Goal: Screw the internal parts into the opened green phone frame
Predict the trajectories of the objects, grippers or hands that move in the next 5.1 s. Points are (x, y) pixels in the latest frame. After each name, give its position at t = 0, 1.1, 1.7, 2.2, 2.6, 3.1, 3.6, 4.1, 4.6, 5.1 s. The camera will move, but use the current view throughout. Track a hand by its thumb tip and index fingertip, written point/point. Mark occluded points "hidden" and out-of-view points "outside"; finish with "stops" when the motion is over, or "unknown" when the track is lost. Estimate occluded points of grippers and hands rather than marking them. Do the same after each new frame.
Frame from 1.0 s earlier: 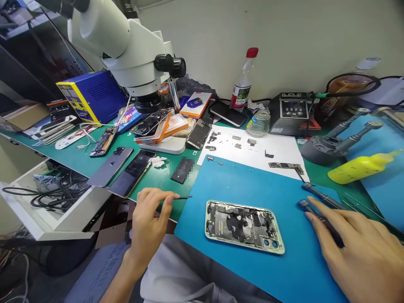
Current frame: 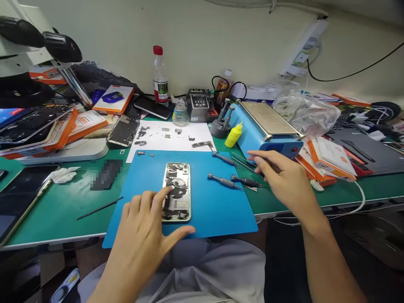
opened green phone frame: (177, 192) (180, 184) (181, 182) (184, 184) (182, 181) stops
gray precision screwdriver: (225, 159) (178, 135) (194, 135) (193, 140) (198, 138) (184, 183) stops
left hand: (187, 218)/(167, 189) (163, 209)/(172, 206) (163, 208)/(171, 205) (169, 216)/(175, 207) (168, 215)/(174, 207) (168, 214)/(172, 207) (166, 211)/(169, 209) (168, 216)/(168, 208) stops
right hand: (255, 156)/(247, 152) (167, 130)/(174, 126) (187, 128)/(195, 121) (185, 137)/(189, 130) (191, 133)/(198, 125) (173, 178)/(183, 159) (170, 184)/(180, 160) (176, 183)/(186, 160) (172, 187)/(181, 160) (171, 189)/(179, 161)

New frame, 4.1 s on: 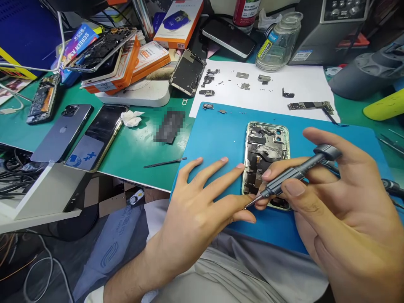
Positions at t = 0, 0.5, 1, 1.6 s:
right hand: (304, 177)/(311, 133) (282, 178)/(308, 130) (279, 180)/(303, 131) (281, 179)/(304, 131)

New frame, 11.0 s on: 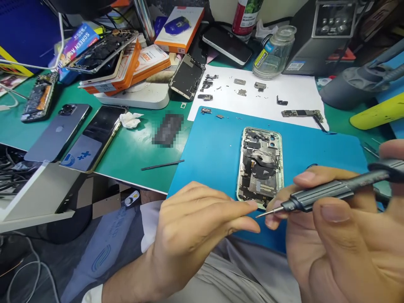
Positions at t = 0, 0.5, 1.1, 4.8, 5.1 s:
gray precision screwdriver: (328, 192) (325, 193) (310, 189) (314, 218) (319, 220)
left hand: (256, 221)/(262, 211) (258, 223)/(266, 219) (261, 231)/(263, 221) (215, 113)/(217, 113) (257, 121)/(255, 123)
right hand: (309, 191)/(381, 142) (299, 186)/(374, 148) (292, 185)/(344, 144) (317, 216)/(316, 211) (331, 215)/(330, 218)

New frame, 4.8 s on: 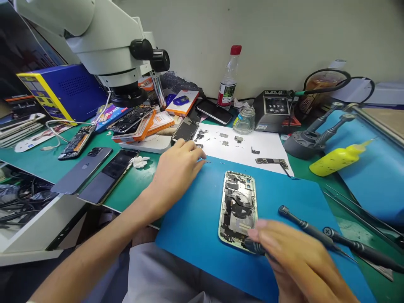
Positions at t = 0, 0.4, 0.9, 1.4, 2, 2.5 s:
gray precision screwdriver: (258, 247) (258, 247) (258, 245) (263, 233) (268, 218) (264, 216)
left hand: (200, 160)/(202, 160) (230, 168)/(230, 169) (243, 156)/(240, 160) (226, 223)/(218, 231) (219, 208)/(221, 214) (222, 218)/(224, 219)
right hand: (266, 248)/(251, 238) (271, 245)/(257, 242) (255, 242)/(260, 228) unknown

